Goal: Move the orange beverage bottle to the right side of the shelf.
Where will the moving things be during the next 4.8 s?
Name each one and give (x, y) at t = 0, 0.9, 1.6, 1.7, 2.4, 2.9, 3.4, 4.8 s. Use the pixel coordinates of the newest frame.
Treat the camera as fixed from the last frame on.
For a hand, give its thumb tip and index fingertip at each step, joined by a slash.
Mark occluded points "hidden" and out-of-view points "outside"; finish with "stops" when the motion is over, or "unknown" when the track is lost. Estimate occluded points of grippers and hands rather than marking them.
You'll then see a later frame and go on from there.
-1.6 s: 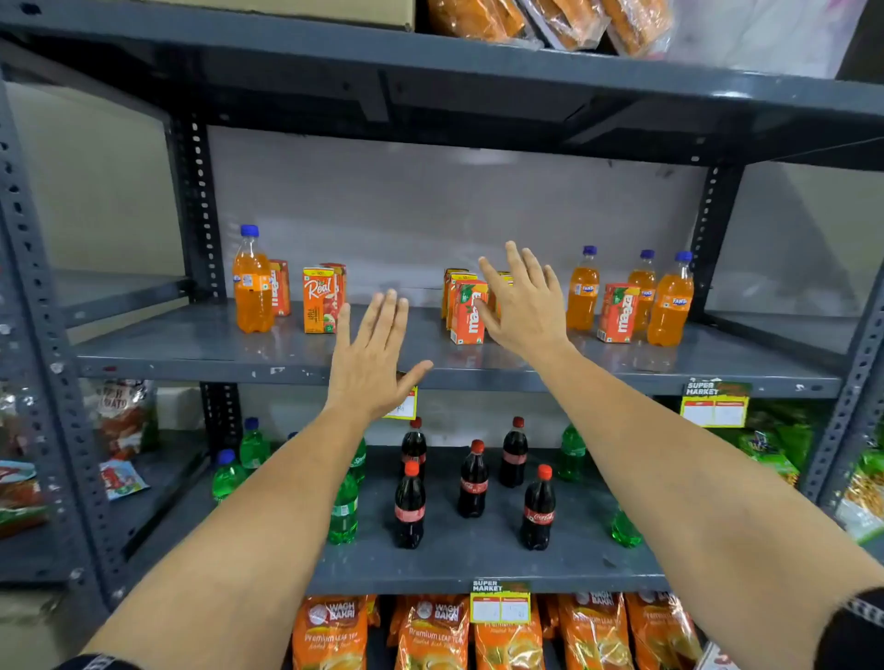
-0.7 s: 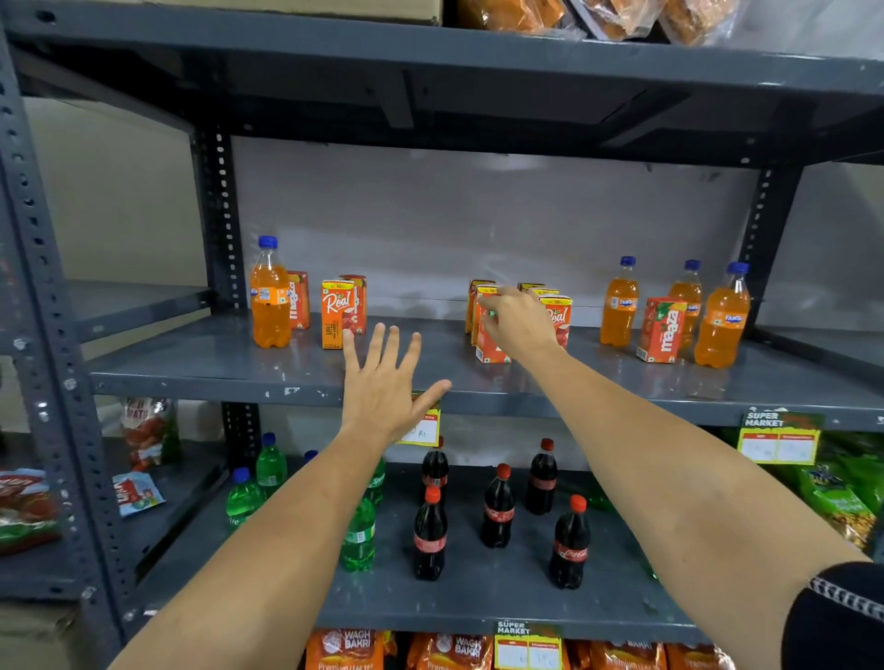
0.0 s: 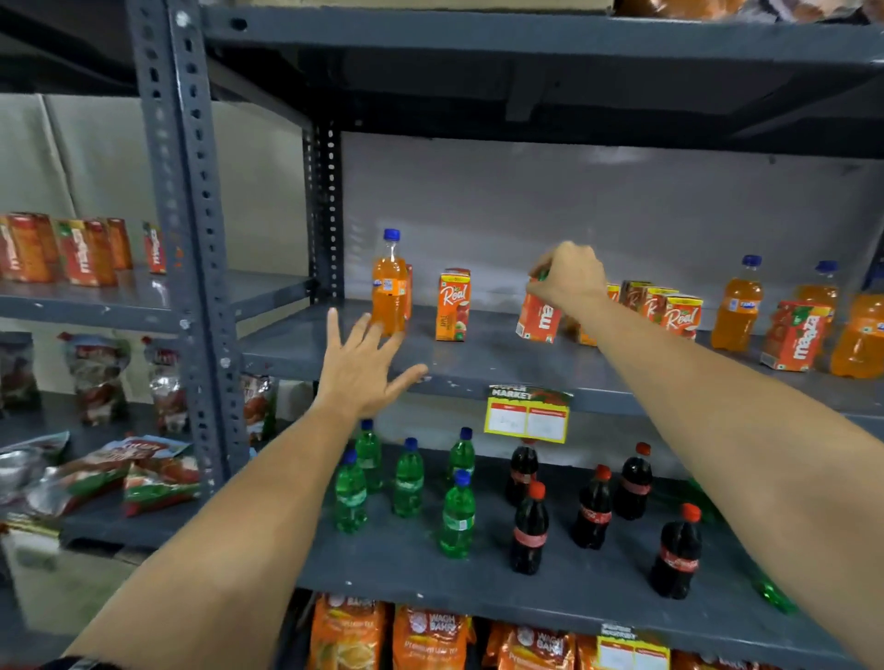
red-orange Maaza juice box: (540, 311) (342, 303) stops
orange Fanta bottle with blue cap: (391, 287) (391, 287) (391, 287) (387, 288) (405, 279) (550, 303) (792, 323) (784, 325)
left hand: (424, 361)/(398, 334) (319, 365)/(298, 346) (323, 367)/(301, 350) (324, 367)/(302, 350) (321, 357)/(307, 343) (499, 377)/(471, 356) (742, 403)/(693, 378) (745, 398)/(692, 387)
right hand: (536, 284)/(532, 273) (330, 280)/(329, 271) (359, 232)/(374, 213) (373, 238)/(383, 221) (410, 229)/(410, 222) (565, 245)/(565, 243) (789, 263)/(783, 259) (802, 319)/(800, 294)

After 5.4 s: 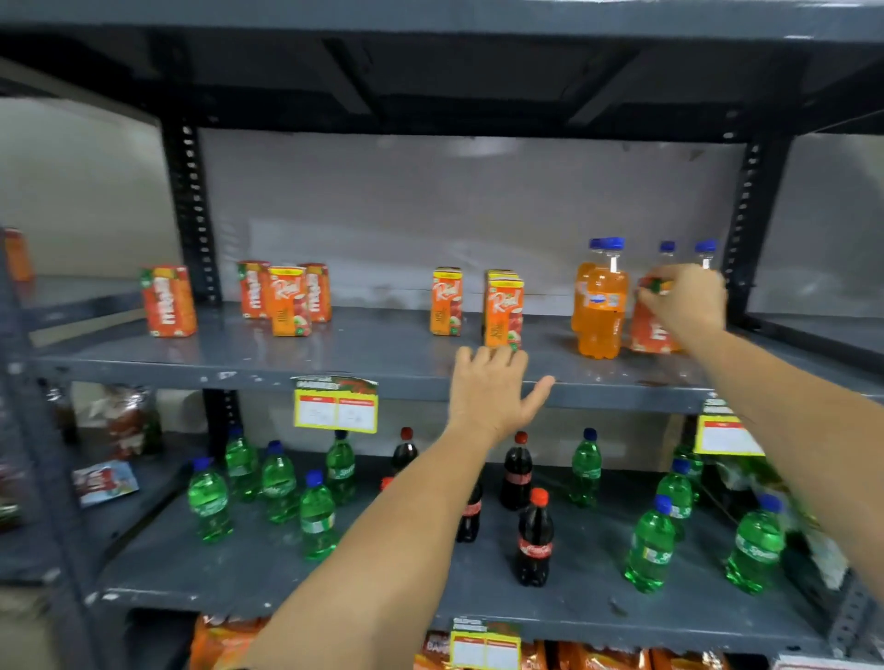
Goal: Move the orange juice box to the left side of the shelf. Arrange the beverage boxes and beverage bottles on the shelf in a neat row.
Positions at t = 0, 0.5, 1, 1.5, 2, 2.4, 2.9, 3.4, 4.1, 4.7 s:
red-orange Maaza juice box: (655, 318) (629, 319) (364, 303) (217, 311) stops
orange Real juice box: (289, 301) (289, 301) (289, 301) (289, 301) (289, 301) (289, 306) (290, 305) (358, 301) (445, 313) (433, 313)
left hand: (545, 376)/(510, 373) (450, 384)/(433, 371) (209, 362)/(205, 357) (169, 367)/(164, 356) (166, 363)/(170, 351) (173, 365)/(174, 352) (175, 362)/(172, 350) (203, 368)/(199, 364) (379, 361)/(365, 364) (310, 353)/(296, 356)
right hand: (647, 288)/(653, 278) (602, 286)/(621, 280) (341, 267)/(364, 262) (197, 281)/(214, 281) (195, 241)/(220, 249) (256, 277)/(268, 264) (267, 278)/(273, 273) (342, 278)/(343, 272) (433, 292)/(432, 284) (358, 236)/(382, 219)

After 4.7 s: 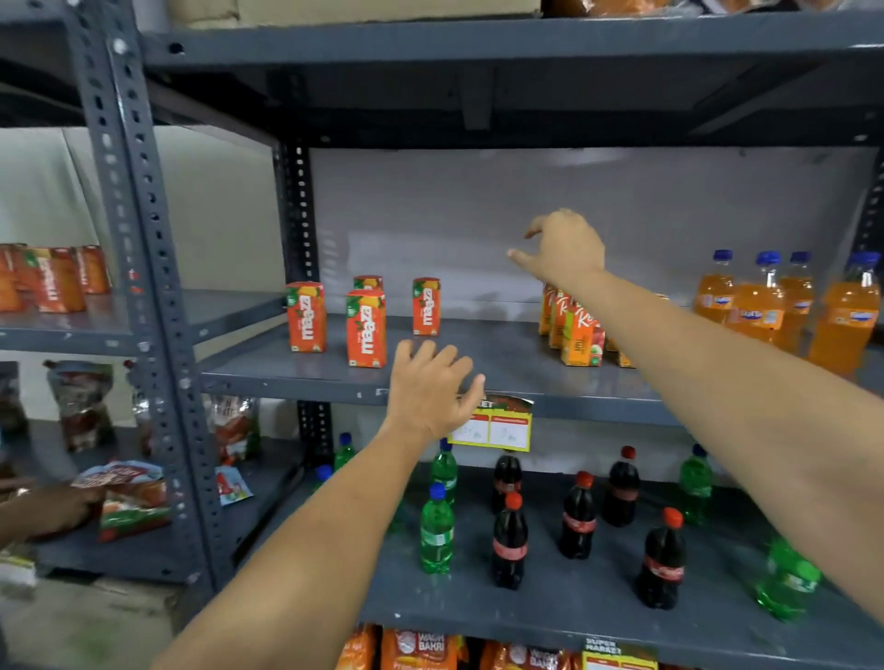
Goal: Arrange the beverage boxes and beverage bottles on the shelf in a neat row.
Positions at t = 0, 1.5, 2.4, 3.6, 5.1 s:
red-orange Maaza juice box: (307, 316) (326, 320) (360, 317) (352, 312) (352, 312)
red-orange Maaza juice box: (366, 329) (408, 328) (410, 319) hidden (414, 316)
orange Real juice box: (628, 354) (628, 354) (628, 354) (628, 354) (643, 324)
left hand: (467, 371)/(448, 373) (338, 317)/(331, 286) (366, 313)/(357, 285) (469, 329)/(461, 292) (597, 336)/(599, 299)
right hand: (505, 254)/(523, 236) (404, 328)/(409, 290) (405, 323)/(408, 289) (550, 303)/(558, 264) (632, 350)/(644, 292)

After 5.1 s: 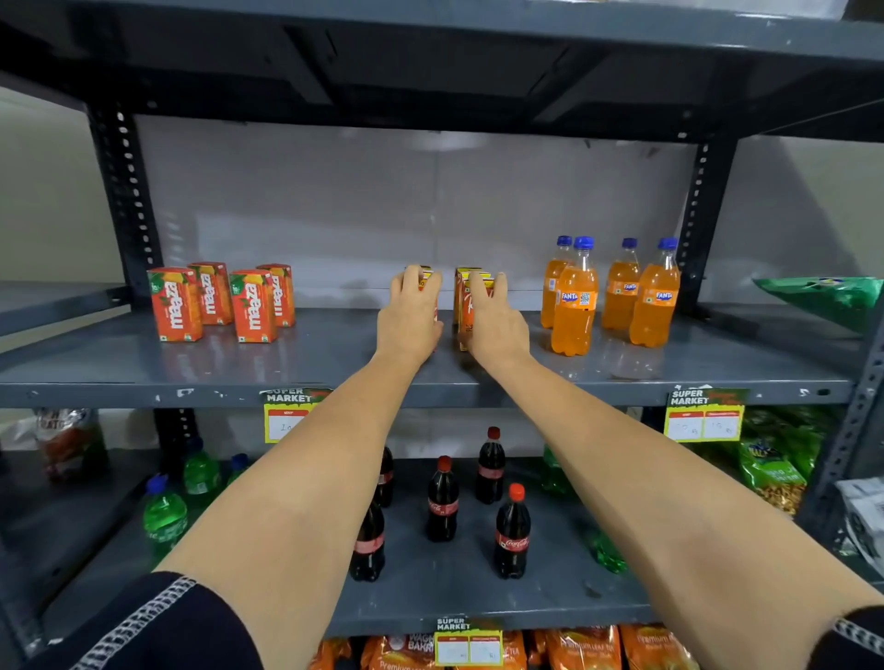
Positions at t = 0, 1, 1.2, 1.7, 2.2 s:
orange Fanta bottle with blue cap: (575, 301) (578, 290) (574, 290) (584, 288) (586, 287)
left hand: (432, 321)/(433, 284) (594, 332)/(609, 272) (596, 338)/(606, 286) (607, 331)/(612, 287) (607, 330)/(614, 288)
right hand: (471, 334)/(479, 276) (663, 322)/(658, 270) (656, 326)/(648, 271) (642, 327)/(640, 276) (647, 329)/(643, 274)

